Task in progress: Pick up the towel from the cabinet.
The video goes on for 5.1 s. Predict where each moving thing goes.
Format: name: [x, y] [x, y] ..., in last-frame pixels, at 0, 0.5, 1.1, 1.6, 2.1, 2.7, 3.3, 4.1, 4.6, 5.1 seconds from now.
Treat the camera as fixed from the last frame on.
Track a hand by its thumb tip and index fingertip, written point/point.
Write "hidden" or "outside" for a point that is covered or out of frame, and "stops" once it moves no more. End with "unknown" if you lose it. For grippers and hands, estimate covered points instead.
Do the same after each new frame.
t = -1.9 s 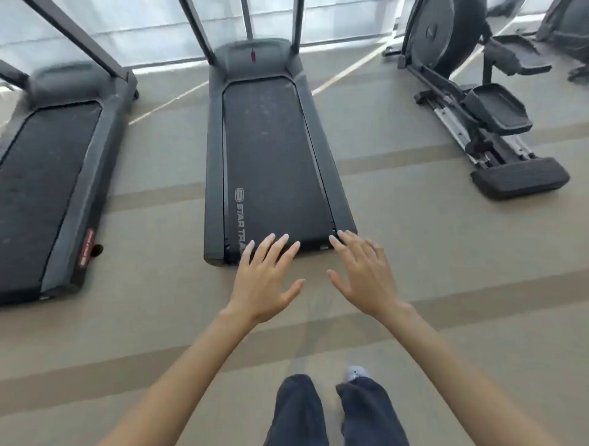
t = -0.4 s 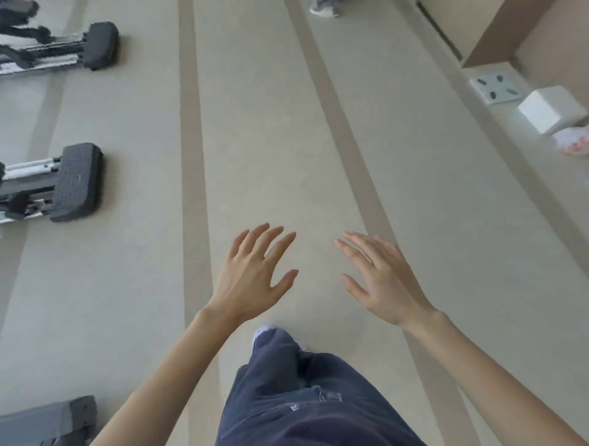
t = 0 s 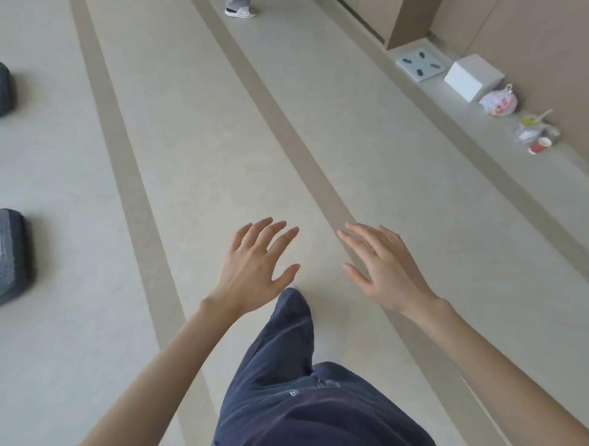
left hand: [296, 262]/[291, 233] [302, 129]/[302, 115] [358, 49]/[353, 44] [371, 6]/[366, 5] outside outside outside outside outside outside
right hand: [347, 263]/[345, 232] [348, 135]/[349, 112] [397, 65]/[395, 47] [399, 13]/[397, 2] outside outside outside outside outside outside

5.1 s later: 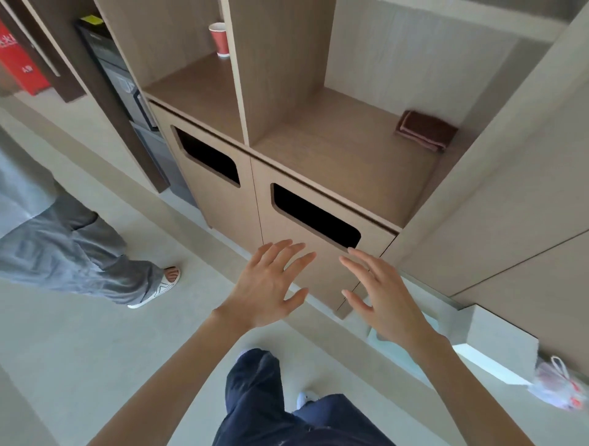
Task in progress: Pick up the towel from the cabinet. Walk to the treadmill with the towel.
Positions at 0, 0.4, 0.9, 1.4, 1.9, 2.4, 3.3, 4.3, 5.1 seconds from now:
folded brown towel: [426, 131] [426, 131] [426, 131] [426, 131] [426, 131] [420, 125] [335, 159] [329, 161] [334, 188]
left hand: [306, 288]/[311, 253] [277, 217]/[288, 190] [302, 187]/[314, 169] [335, 184]/[344, 169] [345, 166]/[352, 150] [345, 160]/[351, 146] [310, 169]/[318, 145] [312, 167]/[323, 152] [310, 180]/[327, 179]
right hand: [344, 290]/[342, 259] [314, 223]/[321, 197] [337, 195]/[345, 173] [367, 173]/[377, 155] [395, 139]/[410, 123] [416, 138]/[420, 128] [328, 176]/[336, 162] [312, 170]/[331, 154] [331, 191]/[345, 184]

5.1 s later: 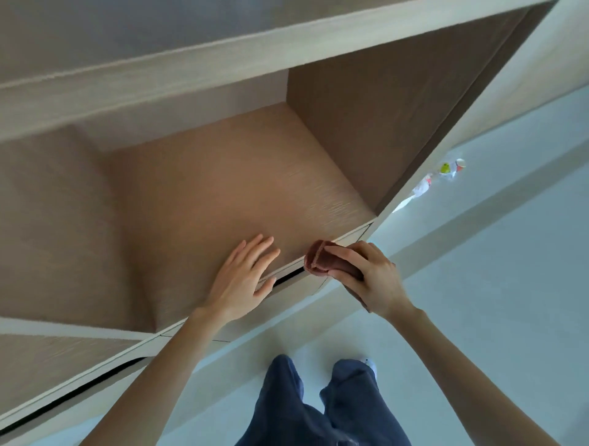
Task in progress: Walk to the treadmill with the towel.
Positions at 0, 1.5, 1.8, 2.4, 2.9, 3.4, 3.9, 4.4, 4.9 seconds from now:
folded brown towel: [339, 264] outside outside outside outside outside outside outside hidden
left hand: [274, 274]/[276, 250] outside outside outside outside outside outside outside outside
right hand: [333, 268]/[329, 245] outside outside outside outside outside outside outside unknown

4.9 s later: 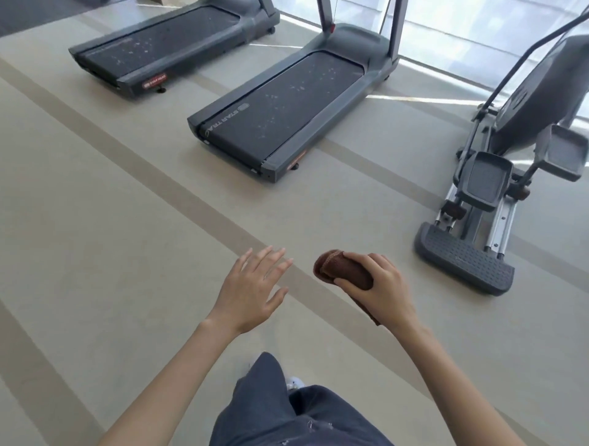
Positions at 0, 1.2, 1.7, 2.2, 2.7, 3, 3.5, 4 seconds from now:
folded brown towel: [347, 272] [339, 88] [356, 44] [348, 16] [347, 0] outside outside outside
left hand: [284, 286]/[285, 262] [298, 87]/[296, 85] [323, 51]/[320, 47] [318, 24]/[316, 21] [321, 8]/[320, 2] [346, 2]/outside outside outside
right hand: [338, 281]/[344, 256] [334, 92]/[338, 81] [352, 47]/[353, 38] [344, 19]/[346, 12] [344, 3]/outside outside outside outside

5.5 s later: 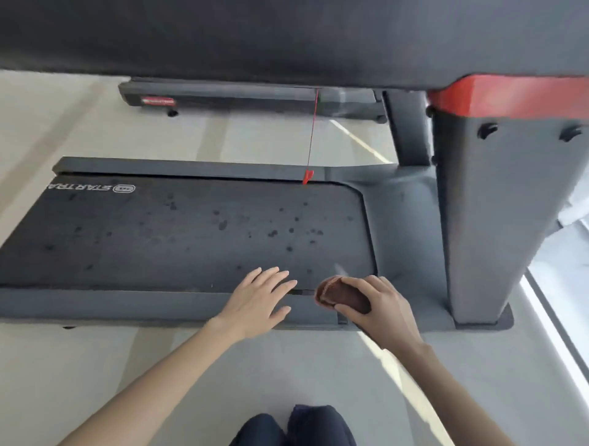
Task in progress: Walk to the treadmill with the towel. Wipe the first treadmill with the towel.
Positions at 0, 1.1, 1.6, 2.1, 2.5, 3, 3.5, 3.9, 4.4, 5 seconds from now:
folded brown towel: [347, 296] [313, 282] [308, 259] [316, 260] [323, 246] [348, 272] [355, 230] [322, 253] [325, 236] [294, 236]
left hand: [288, 303]/[294, 275] [283, 289]/[282, 274] [281, 280]/[280, 268] [280, 281]/[280, 269] [302, 275]/[305, 263] [301, 274]/[306, 263] [302, 275]/[307, 263] [301, 275]/[306, 263] [297, 276]/[304, 266] [253, 287]/[258, 277]
right hand: [337, 306]/[341, 279] [308, 285]/[312, 273] [300, 260]/[305, 253] [310, 264]/[314, 257] [314, 245]/[320, 240] [340, 274]/[345, 268] [348, 228]/[355, 225] [315, 254]/[319, 249] [317, 232]/[325, 230] [286, 234]/[293, 228]

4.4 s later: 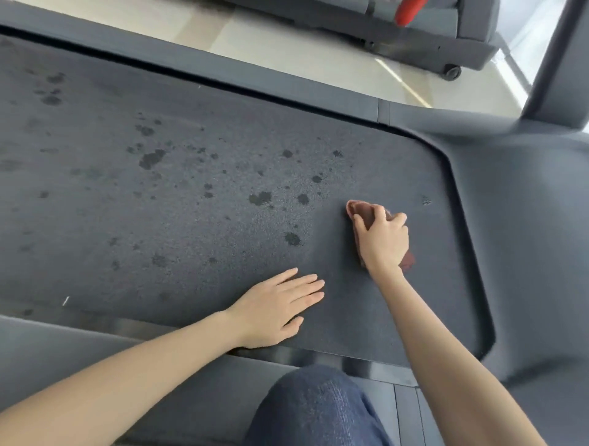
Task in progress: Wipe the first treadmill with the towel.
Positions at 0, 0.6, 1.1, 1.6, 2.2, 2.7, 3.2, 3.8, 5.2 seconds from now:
folded brown towel: [375, 227] [308, 214] [290, 249] [238, 242] [233, 267] [137, 308] [74, 226] [65, 291] [84, 216]
left hand: [302, 315]/[322, 289] [177, 328]/[202, 300] [175, 332]/[201, 300] [167, 330]/[194, 308] [93, 376]/[134, 342] outside outside outside outside
right hand: [360, 215]/[377, 212] [291, 205]/[308, 194] [275, 252]/[287, 233] [220, 244]/[235, 224] [213, 256]/[239, 243] [123, 321]/[128, 289] [58, 239]/[58, 212] [37, 309]/[46, 288] [58, 217]/[72, 194]

